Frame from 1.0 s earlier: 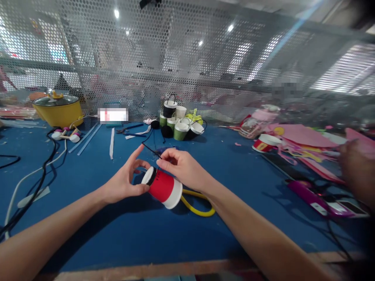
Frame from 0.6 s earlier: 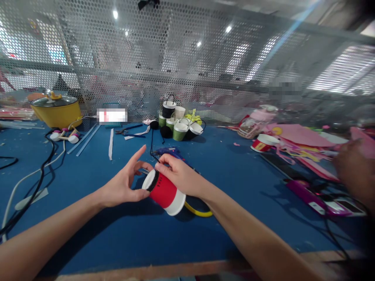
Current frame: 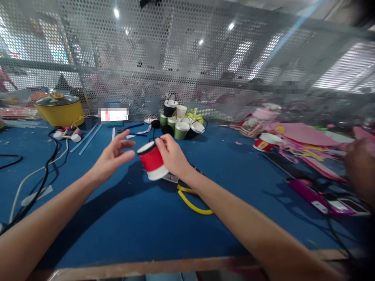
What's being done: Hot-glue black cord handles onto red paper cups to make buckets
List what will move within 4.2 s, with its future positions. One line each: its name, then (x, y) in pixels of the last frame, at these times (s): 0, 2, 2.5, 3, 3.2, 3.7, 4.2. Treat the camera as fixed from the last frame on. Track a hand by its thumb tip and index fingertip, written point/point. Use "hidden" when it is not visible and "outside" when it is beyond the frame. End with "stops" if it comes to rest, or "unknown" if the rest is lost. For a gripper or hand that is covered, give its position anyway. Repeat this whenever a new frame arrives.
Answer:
red paper cup with black cord: (153, 160) (132, 156) stops
blue hot glue gun: hidden (192, 132) (189, 148) (187, 150) (186, 150) (200, 144) (209, 148)
long translucent glue stick: (84, 138) hidden (100, 124) (124, 188) (136, 193) (120, 151) (136, 138)
right hand: (156, 139)/(158, 145) (187, 140)/(187, 144) (190, 145)/(185, 157) (189, 148)/(182, 159) (189, 149)/(180, 159) (191, 154)/(184, 152) (191, 158)/(185, 155)

